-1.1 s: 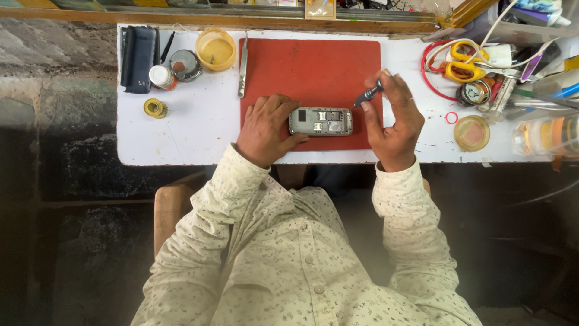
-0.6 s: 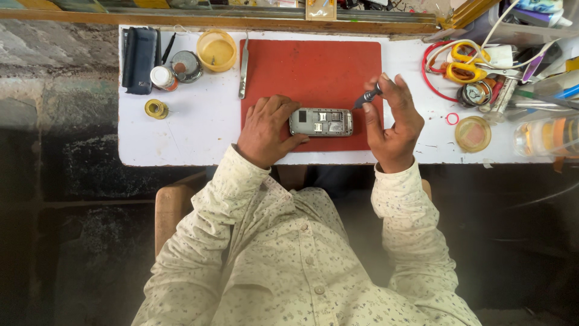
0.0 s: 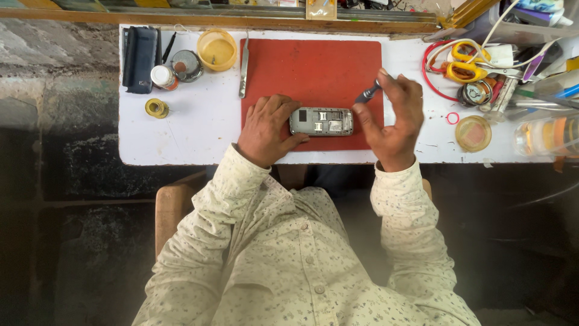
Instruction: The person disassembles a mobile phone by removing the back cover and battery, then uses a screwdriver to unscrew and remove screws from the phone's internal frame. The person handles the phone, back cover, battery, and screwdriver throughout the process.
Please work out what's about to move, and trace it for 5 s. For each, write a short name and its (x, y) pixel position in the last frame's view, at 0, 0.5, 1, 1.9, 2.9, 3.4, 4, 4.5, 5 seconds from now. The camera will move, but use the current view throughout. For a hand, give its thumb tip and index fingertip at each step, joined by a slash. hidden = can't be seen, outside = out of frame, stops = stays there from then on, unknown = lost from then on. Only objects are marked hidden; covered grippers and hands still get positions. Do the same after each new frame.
silver mobile phone body: (321, 121) (322, 122) (322, 122) (322, 121) (320, 121) (311, 116) (303, 108) (304, 106) (307, 105)
grey precision screwdriver: (367, 94) (366, 95) (368, 93) (376, 96) (424, 100) (407, 95) (411, 97) stops
left hand: (305, 139)/(298, 106) (305, 140)/(298, 106) (306, 139)/(298, 105) (305, 138)/(298, 104) (301, 138)/(295, 105) (294, 133)/(285, 100) (285, 121)/(279, 89) (288, 116)/(282, 85) (140, 70)/(117, 66)
right hand: (360, 101)/(382, 74) (357, 104)/(382, 79) (358, 105)/(385, 77) (359, 103)/(393, 79) (414, 96)/(431, 106) (399, 97)/(413, 101) (404, 110)/(416, 111) (370, 125)/(379, 122) (373, 127)/(381, 125)

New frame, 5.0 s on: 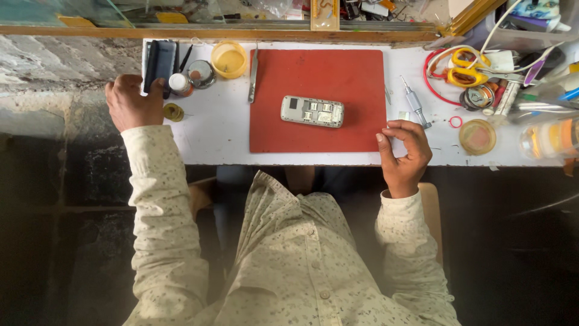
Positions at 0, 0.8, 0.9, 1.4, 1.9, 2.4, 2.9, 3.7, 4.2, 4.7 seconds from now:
black phone back cover: (160, 68) (265, 115) (309, 127) (333, 117) (313, 112) (311, 115) (307, 137) (311, 113) (311, 112) (317, 112)
left hand: (159, 81)/(139, 78) (253, 128)/(257, 129) (292, 139)/(296, 141) (313, 143)/(312, 132) (294, 125)/(285, 90) (315, 129)/(310, 120) (323, 126)/(332, 120) (290, 126)/(294, 103) (294, 128)/(295, 98) (304, 117)/(299, 102)
right hand: (378, 133)/(387, 131) (349, 154)/(353, 137) (331, 160)/(337, 134) (333, 142)/(342, 114) (327, 130)/(325, 95) (310, 146)/(327, 121) (329, 144)/(330, 118) (329, 130)/(327, 103) (330, 131)/(327, 102) (339, 121)/(336, 102)

